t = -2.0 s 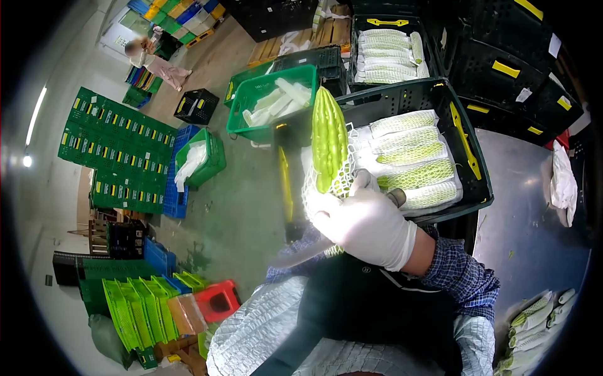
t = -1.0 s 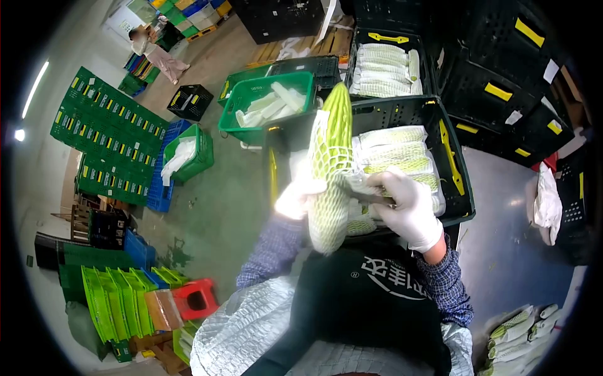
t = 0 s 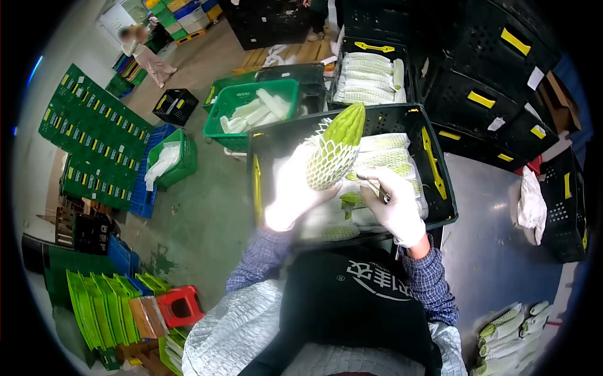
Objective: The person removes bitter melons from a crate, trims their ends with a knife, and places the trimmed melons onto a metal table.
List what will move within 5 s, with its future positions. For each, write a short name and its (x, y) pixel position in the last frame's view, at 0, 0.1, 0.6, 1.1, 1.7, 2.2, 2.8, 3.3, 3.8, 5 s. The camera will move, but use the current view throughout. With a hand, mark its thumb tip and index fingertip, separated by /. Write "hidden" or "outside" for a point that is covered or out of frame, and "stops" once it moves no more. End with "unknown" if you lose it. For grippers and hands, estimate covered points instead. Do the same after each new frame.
curved knife: (372, 186) (381, 182) (440, 163) (432, 164) (435, 159) (439, 158) (443, 177) (404, 194) (413, 151) (320, 258)
bitter melon in foam net: (334, 152) (340, 156) (345, 167) (342, 174) (344, 171) (300, 155) hidden hidden hidden hidden
bitter melon in foam net: hidden hidden hidden hidden hidden hidden (318, 211) (316, 211) (329, 149) (316, 175)
left hand: (339, 183)/(321, 144) (338, 183)/(325, 144) (335, 181)/(330, 150) (323, 181)/(330, 155) (337, 186)/(335, 156) (304, 141)/(305, 121) (339, 182)/(344, 171) (310, 220)/(307, 198) (330, 180)/(329, 154) (327, 196)/(328, 172)
right hand: (367, 189)/(362, 172) (370, 187)/(366, 168) (400, 164)/(398, 148) (397, 171)/(397, 160) (411, 155)/(402, 164) (414, 155)/(403, 160) (430, 175)/(420, 174) (412, 174)/(404, 172) (400, 161)/(389, 159) (333, 246)/(323, 239)

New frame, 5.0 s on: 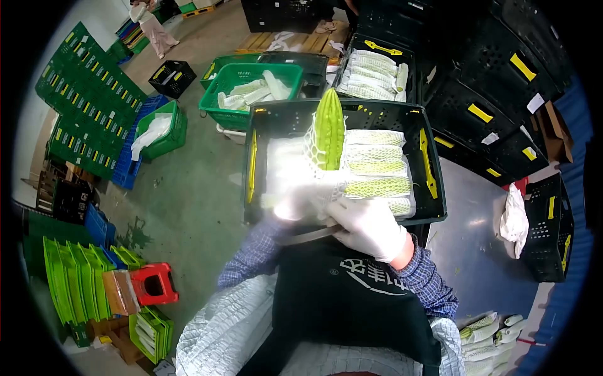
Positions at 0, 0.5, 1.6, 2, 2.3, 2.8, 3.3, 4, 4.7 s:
curved knife: (322, 233) (344, 222) (386, 166) (393, 155) (390, 157) (415, 153) hidden hidden hidden
bitter melon in foam net: (327, 150) (324, 155) (339, 159) (355, 163) (350, 174) (342, 160) (361, 163) (439, 317) outside
left hand: (334, 173)/(336, 151) (331, 165)/(314, 139) (362, 187)/(363, 154) (348, 192)/(347, 163) (338, 191)/(344, 159) (331, 190)/(333, 163) (360, 167)/(372, 153) (382, 174)/(382, 170) (379, 198)/(379, 177)
right hand: (335, 223)/(329, 214) (358, 209)/(350, 189) (364, 177)/(366, 155) (409, 156)/(407, 130) (415, 152)/(411, 130) (404, 164)/(401, 160) (367, 205)/(373, 160) (446, 325)/(450, 326) (406, 364)/outside

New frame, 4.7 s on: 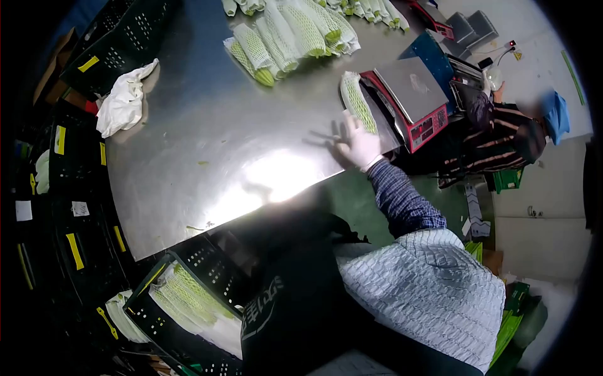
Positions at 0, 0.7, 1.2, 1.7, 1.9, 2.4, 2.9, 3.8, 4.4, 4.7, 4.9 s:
curved knife: hidden (329, 210) (335, 204) (343, 212) (353, 224) (351, 224) (363, 186) (319, 235) (351, 192) (327, 212) (303, 266)
bitter melon in foam net: hidden hidden hidden hidden hidden (154, 266) (305, 190) (290, 198) (292, 192) (292, 193) (287, 191)
left hand: (211, 302)/(197, 307) (205, 290)/(193, 292) (210, 287)/(197, 286) (203, 304)/(190, 303) (191, 311)/(175, 311) (163, 269)/(151, 268) (317, 189)/(300, 157) (308, 222)/(302, 176) (316, 223)/(294, 192) (308, 223)/(295, 197) (310, 225)/(306, 201)
right hand: (337, 144)/(346, 113) (332, 206)/(333, 190) (336, 203)/(336, 190) (348, 214)/(350, 204) (356, 223)/(359, 217) (354, 227)/(358, 218) (364, 190)/(368, 172) (310, 243)/(314, 191) (332, 187)/(338, 146) (316, 193)/(314, 171) (302, 240)/(290, 238)

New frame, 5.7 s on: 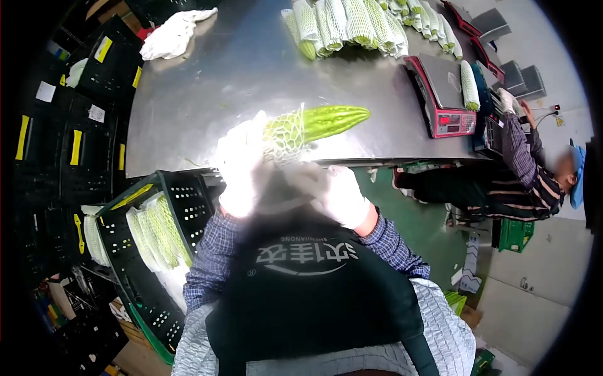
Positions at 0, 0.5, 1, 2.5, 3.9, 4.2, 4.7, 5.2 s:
curved knife: (294, 203) (367, 184) (353, 163) (421, 151) (217, 143) (244, 144) (260, 155) (260, 157)
bitter melon in foam net: (292, 133) (289, 116) (305, 129) (347, 141) hidden hidden hidden hidden
bitter melon in foam net: (170, 228) (170, 228) (170, 228) (170, 228) (170, 228) (167, 223) (167, 225) (125, 259)
left hand: (260, 149)/(262, 115) (285, 143)/(270, 112) (311, 131)/(307, 119) (325, 117)/(338, 118) (131, 287)/(127, 283) (180, 230)/(165, 229) (181, 230)/(163, 229) (143, 276)/(128, 252)
right hand: (311, 188)/(296, 178) (358, 163)/(356, 151) (369, 150)/(368, 127) (393, 147)/(388, 144) (207, 160)/(206, 163) (232, 156)/(230, 158) (246, 165)/(242, 164) (262, 165)/(244, 156)

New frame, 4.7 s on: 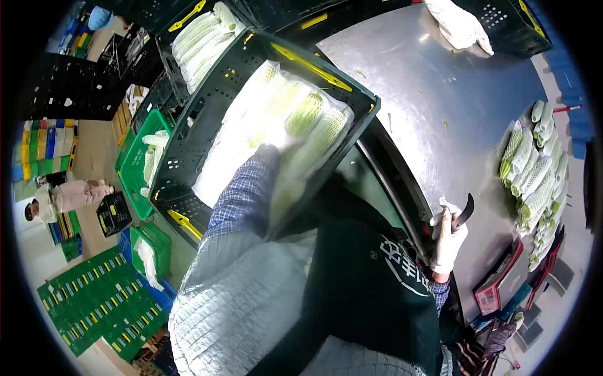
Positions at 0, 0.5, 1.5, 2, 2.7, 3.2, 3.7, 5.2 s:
curved knife: (461, 219) (456, 217) (480, 200) (441, 221) (439, 303) (365, 300) (406, 320) (534, 297)
bitter melon in foam net: (300, 120) (269, 118) (430, 242) (426, 226) (451, 245) (434, 219) (454, 243) (476, 322)
left hand: (306, 140)/(287, 116) (269, 157)/(266, 107) (412, 203)/(454, 187) (396, 256)/(424, 194) (405, 255)/(429, 211) (407, 179)/(429, 180) (418, 206)/(431, 198) (401, 301)/(435, 252)
right hand: (447, 209)/(442, 202) (449, 220)/(452, 203) (472, 206)/(448, 175) (406, 237)/(454, 184) (463, 259)/(470, 258) (383, 288)/(381, 285) (411, 310)/(409, 303) (509, 302)/(517, 284)

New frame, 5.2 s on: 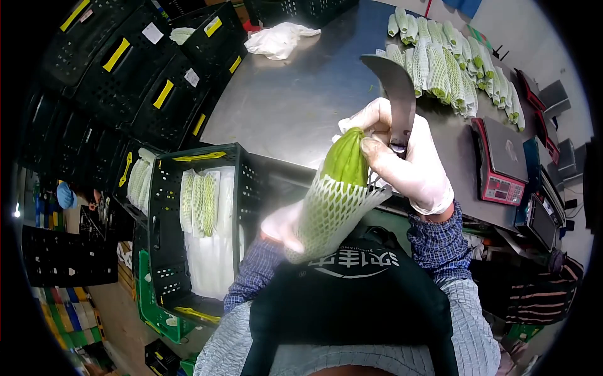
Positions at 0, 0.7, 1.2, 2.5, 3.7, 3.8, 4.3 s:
curved knife: (400, 105) (378, 151) (406, 147) (453, 171) (268, 128) (276, 119) (201, 117)
bitter melon in foam net: (337, 197) (321, 187) (350, 159) (463, 138) (383, 136) (383, 136) hidden
bitter melon in foam net: (209, 203) (209, 203) (209, 203) (209, 203) (239, 194) (233, 200) (179, 178)
left hand: (305, 249)/(334, 197) (313, 191)/(339, 195) (328, 206)/(344, 170) (235, 149)/(235, 140) (247, 207)/(235, 200) (239, 213)/(230, 202) (196, 204)/(173, 186)
right hand: (362, 146)/(350, 126) (395, 134)/(391, 111) (397, 149)/(403, 151) (442, 169)/(450, 157) (276, 136)/(269, 133) (284, 129)/(276, 125) (215, 114)/(198, 107)

